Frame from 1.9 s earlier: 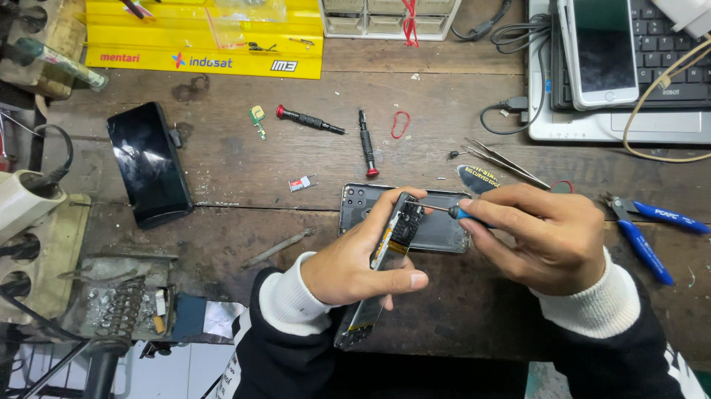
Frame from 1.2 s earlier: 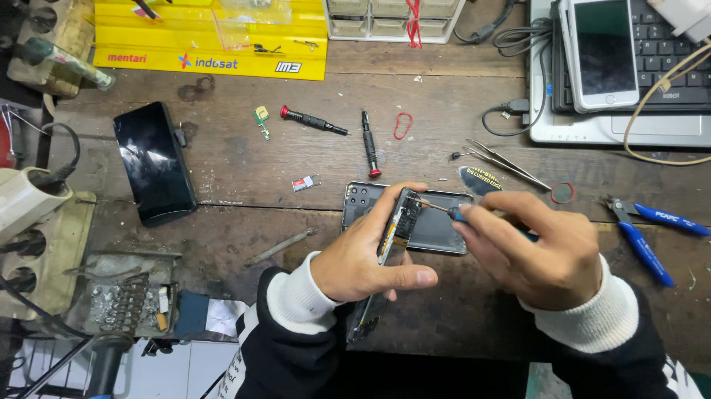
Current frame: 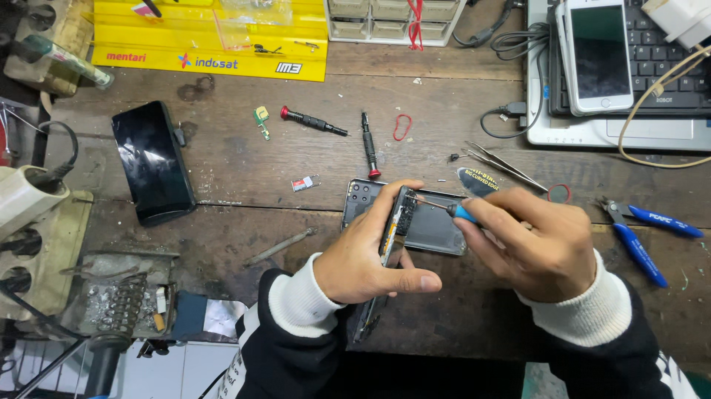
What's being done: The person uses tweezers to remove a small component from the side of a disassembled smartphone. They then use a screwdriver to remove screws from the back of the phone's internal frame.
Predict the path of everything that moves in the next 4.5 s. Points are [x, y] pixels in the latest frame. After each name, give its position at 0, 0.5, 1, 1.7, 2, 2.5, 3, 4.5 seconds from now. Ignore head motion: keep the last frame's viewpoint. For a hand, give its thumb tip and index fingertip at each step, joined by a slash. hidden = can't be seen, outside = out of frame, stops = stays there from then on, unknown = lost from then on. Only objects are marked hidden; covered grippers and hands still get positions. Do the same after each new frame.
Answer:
disassembled smartphone with exposed battery: [384, 264] [386, 265] [386, 264] [388, 264] [379, 279] [378, 258] [381, 257] [390, 253]
blue-handled screwdriver: [463, 213] [467, 212] [467, 212] [471, 213] [475, 204] [489, 199] [477, 218] [458, 230]
left hand: [437, 285]/[424, 190] [436, 285]/[422, 194] [438, 284]/[422, 188] [438, 284]/[424, 192] [417, 308]/[408, 177] [411, 270]/[410, 176] [389, 310]/[401, 161] [440, 300]/[408, 165]
right hand: [460, 218]/[468, 207] [454, 223]/[467, 194] [459, 217]/[468, 202] [462, 216]/[476, 204] [466, 208]/[476, 199] [478, 204]/[490, 194] [481, 224]/[480, 204] [451, 244]/[456, 213]

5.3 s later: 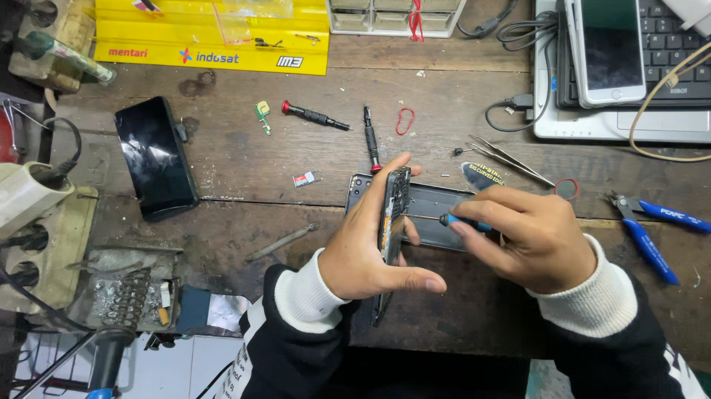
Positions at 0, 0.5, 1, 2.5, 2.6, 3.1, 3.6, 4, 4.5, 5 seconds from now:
disassembled smartphone with exposed battery: [390, 246] [390, 246] [389, 246] [373, 247] [373, 247] [372, 248] [371, 253] [375, 253] [386, 254] [375, 242]
blue-handled screwdriver: [459, 222] [459, 222] [467, 217] [511, 182] [511, 182] [507, 182] [507, 183] [526, 186] [452, 203] [453, 191]
left hand: [439, 288]/[407, 156] [437, 287]/[405, 155] [430, 276]/[394, 150] [382, 299]/[381, 148] [381, 300]/[383, 148] [378, 305]/[387, 153] [374, 313]/[388, 157] [374, 311]/[395, 153] [392, 306]/[381, 143] [383, 295]/[367, 145]
right hand: [455, 227]/[458, 213] [453, 231]/[454, 212] [456, 225]/[467, 207] [502, 185]/[515, 168] [501, 186]/[515, 169] [496, 184]/[508, 168] [496, 188]/[508, 168] [519, 188]/[535, 173] [405, 228]/[411, 168] [453, 203]/[423, 172]

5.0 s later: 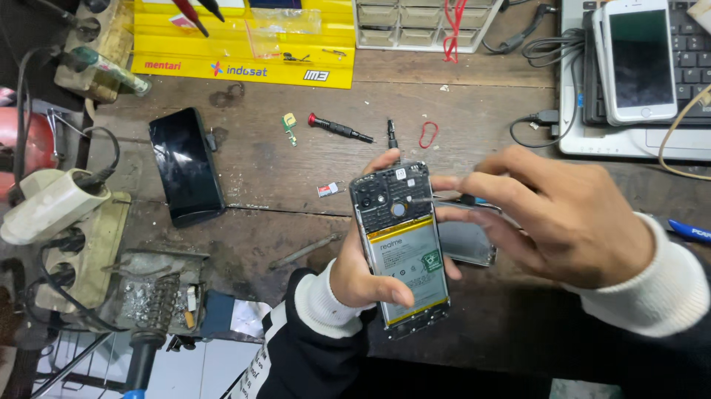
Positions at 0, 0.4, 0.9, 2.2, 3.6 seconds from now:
disassembled smartphone with exposed battery: [401, 249] [379, 240] [386, 240] [374, 237] [415, 258]
blue-handled screwdriver: [478, 201] [465, 225] [467, 232] [447, 230] [491, 210]
left hand: [409, 301]/[393, 154] [395, 287]/[357, 156] [415, 285]/[372, 167] [400, 274]/[354, 159] [427, 309]/[414, 173]
right hand: [477, 212]/[449, 181] [470, 235]/[457, 214] [475, 240]/[456, 220] [435, 237]/[430, 221] [436, 253]/[454, 175]

